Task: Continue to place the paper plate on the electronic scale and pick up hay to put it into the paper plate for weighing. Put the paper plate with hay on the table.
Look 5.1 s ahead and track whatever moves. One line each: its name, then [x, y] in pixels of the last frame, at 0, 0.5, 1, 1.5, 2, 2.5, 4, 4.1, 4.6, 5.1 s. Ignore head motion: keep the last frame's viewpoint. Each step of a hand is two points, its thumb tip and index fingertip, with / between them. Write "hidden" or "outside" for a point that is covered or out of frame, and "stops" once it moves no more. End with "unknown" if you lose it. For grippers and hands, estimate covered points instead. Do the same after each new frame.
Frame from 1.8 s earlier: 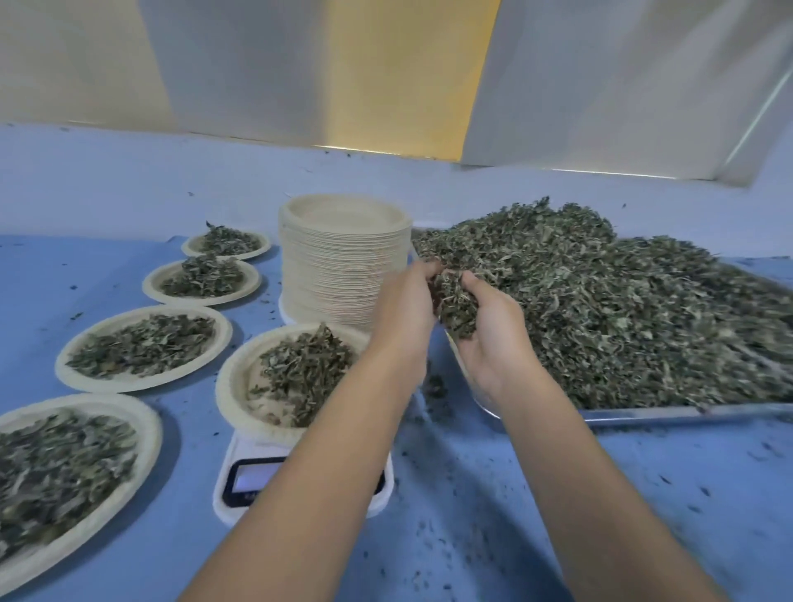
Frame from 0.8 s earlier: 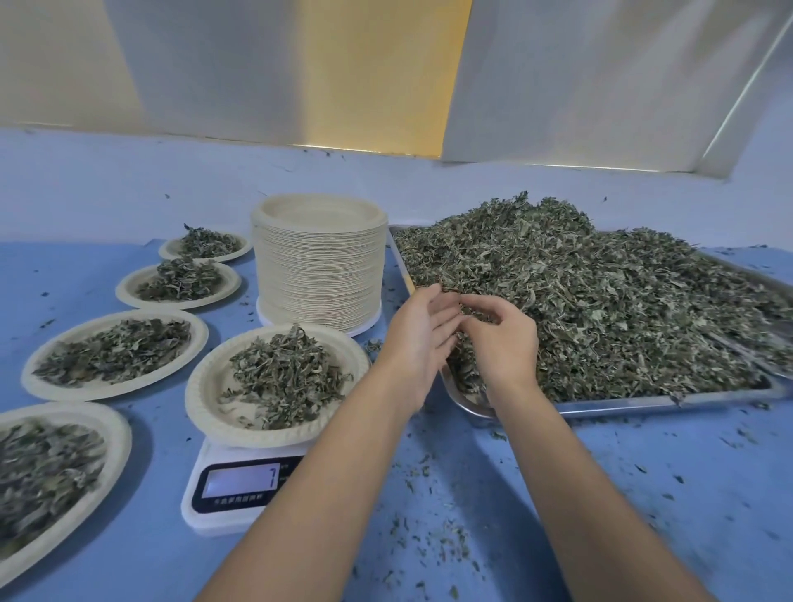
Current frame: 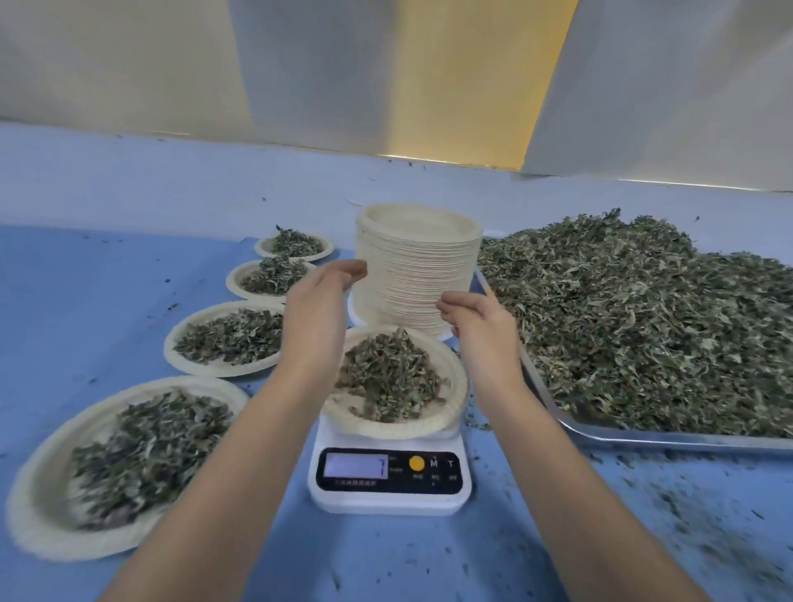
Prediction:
paper plate filled with hay: [392, 381] [388, 380] [326, 333] [175, 279] [173, 250] [173, 265] [208, 243] [209, 242] [215, 243] [215, 243]
left hand: [344, 279]/[371, 259] [325, 325]/[337, 306] [263, 309]/[271, 286] [108, 279]/[102, 260] [100, 282]/[113, 278] [110, 282]/[133, 285] [143, 284]/[146, 288] [142, 284]/[144, 289] [141, 285]/[142, 289] [131, 299]/[144, 291]
right hand: [450, 307]/[440, 291] [447, 327]/[429, 313] [398, 302]/[386, 283] [179, 307]/[181, 302] [181, 263]/[184, 264] [171, 275]/[177, 279] [192, 267]/[197, 269] [192, 266]/[195, 271] [190, 269]/[191, 273] [183, 262]/[196, 276]

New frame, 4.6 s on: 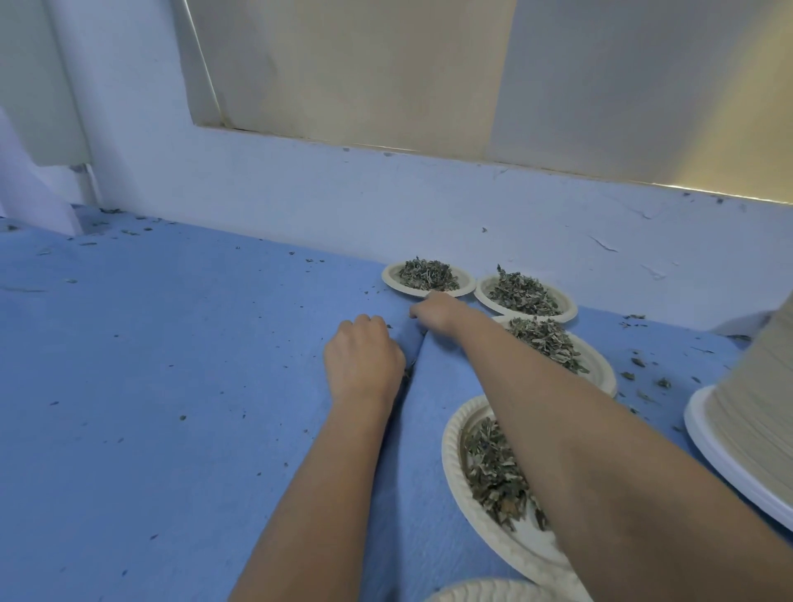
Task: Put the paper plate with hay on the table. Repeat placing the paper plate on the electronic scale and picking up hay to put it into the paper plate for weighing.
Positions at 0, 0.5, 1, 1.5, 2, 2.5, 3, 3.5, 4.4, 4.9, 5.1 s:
left hand: [371, 335]/[375, 343] [372, 361]/[376, 345] outside outside outside outside outside outside unknown
right hand: [416, 317]/[420, 324] [459, 328]/[463, 346] outside outside outside outside outside outside outside outside outside

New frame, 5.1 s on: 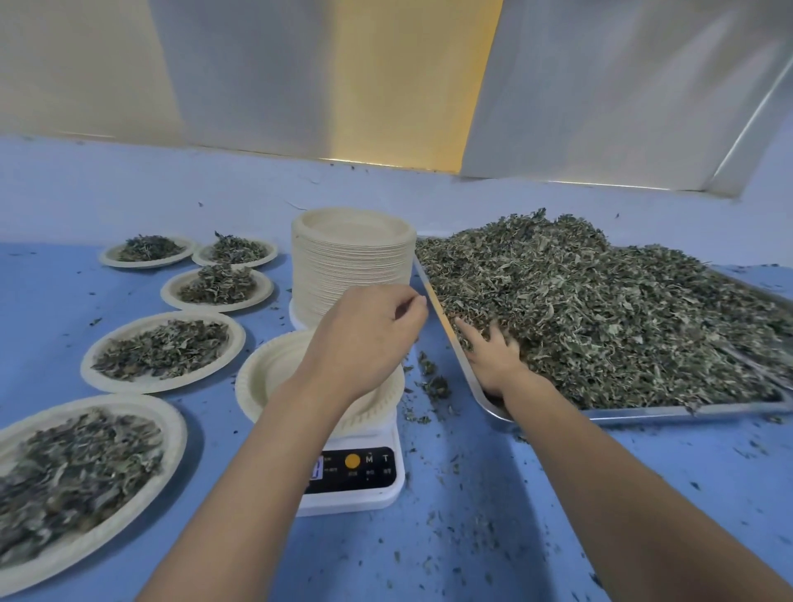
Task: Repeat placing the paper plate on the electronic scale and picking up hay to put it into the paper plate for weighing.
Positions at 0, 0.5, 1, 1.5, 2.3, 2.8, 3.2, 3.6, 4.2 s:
handful of dried leaves: hidden hidden [476, 345] [483, 325] [313, 341] [313, 352] [310, 377] stops
left hand: [417, 294]/[419, 322] [419, 301]/[410, 327] [417, 305]/[408, 330] [411, 303]/[403, 327] [264, 244]/[298, 257] [270, 249]/[301, 263] [271, 250]/[300, 261] [317, 282]/[335, 284] [279, 307]/[295, 281]
right hand: [464, 345]/[455, 319] [462, 330]/[452, 319] [482, 353]/[473, 355] [480, 317]/[473, 304] [307, 325]/[293, 311] [313, 318]/[297, 318] [337, 310]/[320, 302] [331, 292]/[316, 266] [346, 302]/[328, 285]

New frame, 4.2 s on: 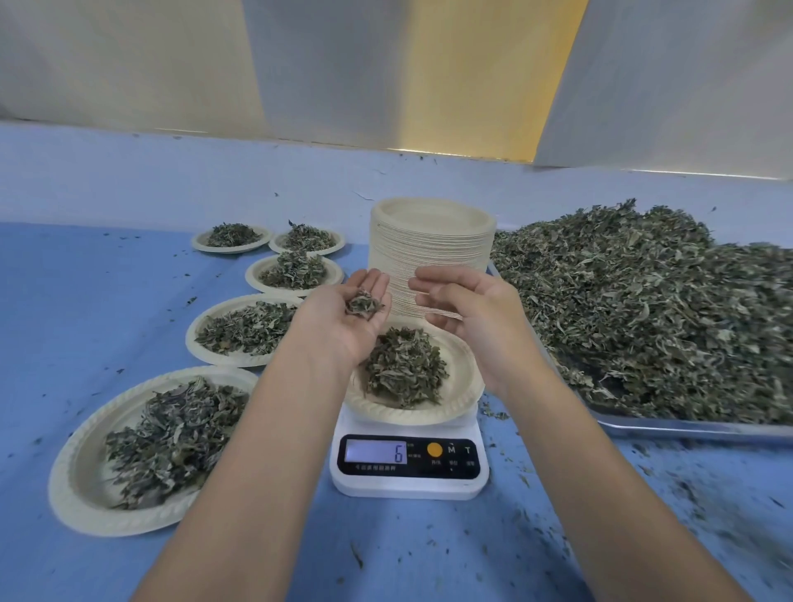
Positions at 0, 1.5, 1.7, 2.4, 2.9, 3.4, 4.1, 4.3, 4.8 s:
left hand: [365, 293]/[378, 269] [500, 273]/[531, 275] [486, 269]/[520, 267] [470, 265]/[500, 262] [473, 268]/[503, 264] [464, 267]/[497, 264] [463, 268]/[493, 266] [464, 271]/[495, 267] [436, 259]/[468, 253]
right hand: [433, 291]/[416, 273] [578, 380]/[573, 404] [551, 341]/[536, 343] [577, 314]/[567, 331] [550, 341]/[532, 341] [556, 338]/[543, 311] [537, 351]/[526, 329] [547, 349]/[535, 354] [559, 303]/[558, 295]

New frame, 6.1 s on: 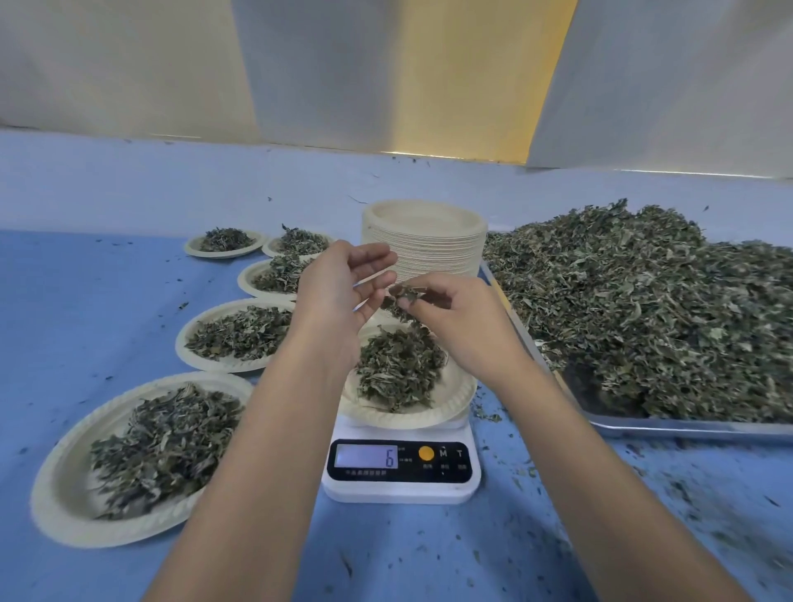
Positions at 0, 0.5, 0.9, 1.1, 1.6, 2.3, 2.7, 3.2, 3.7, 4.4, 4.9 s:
pinch of dried leaves: [401, 302] [411, 294] [419, 278] [427, 270] [406, 288] [516, 278] hidden hidden hidden hidden hidden
small clump of dried leaves: hidden hidden hidden hidden hidden hidden hidden hidden hidden [421, 345] [377, 312]
left hand: [359, 254]/[390, 248] [355, 255]/[387, 248] [355, 254]/[386, 250] [358, 256]/[389, 253] [398, 255]/[416, 270] [402, 269]/[432, 268] [421, 279]/[452, 279] [417, 281]/[448, 279] [369, 275]/[380, 265] [322, 299]/[343, 280] [370, 277]/[414, 274]
right hand: [403, 297]/[390, 292] [410, 282]/[404, 291] [411, 275]/[408, 292] [418, 270]/[412, 275] [402, 290]/[384, 277] [501, 279]/[490, 274] [553, 316]/[551, 305] [542, 294]/[544, 294] [455, 315]/[441, 303] [414, 334]/[410, 325] [369, 312]/[362, 291]

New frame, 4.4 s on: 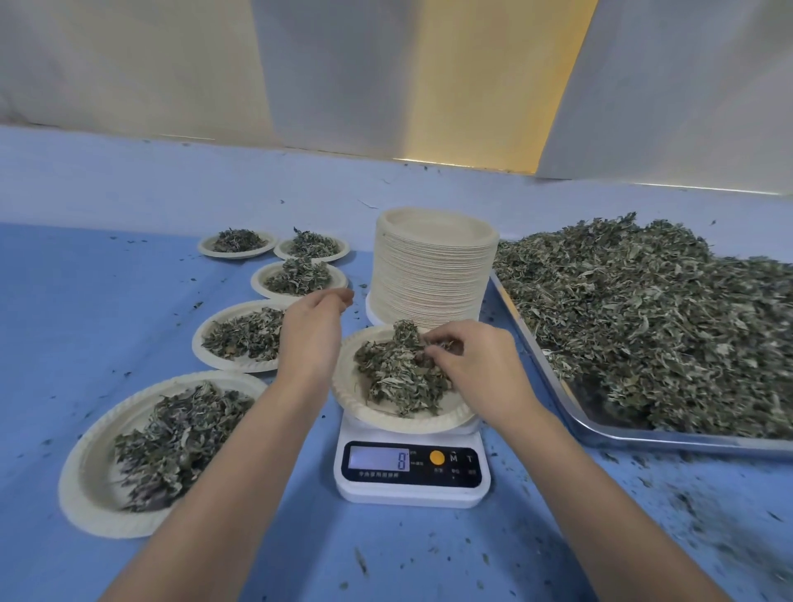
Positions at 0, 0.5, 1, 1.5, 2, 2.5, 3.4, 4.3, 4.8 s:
small clump of dried leaves: [432, 351] [393, 319] [342, 323] [379, 329] [368, 326] [356, 323] [355, 324] [391, 335] [398, 325]
left hand: [338, 303]/[359, 286] [387, 284]/[430, 283] [327, 298]/[356, 293] [358, 293]/[394, 302] [369, 285]/[385, 293] [356, 287]/[369, 290] [359, 307]/[367, 293] [409, 307]/[416, 297] [403, 305]/[414, 291]
right hand: [426, 341]/[422, 331] [386, 319]/[380, 298] [401, 325]/[409, 370] [411, 286]/[384, 316] [431, 281]/[404, 288] [394, 340]/[394, 332] [398, 362]/[395, 357] [401, 312]/[394, 305] [421, 289]/[399, 290]

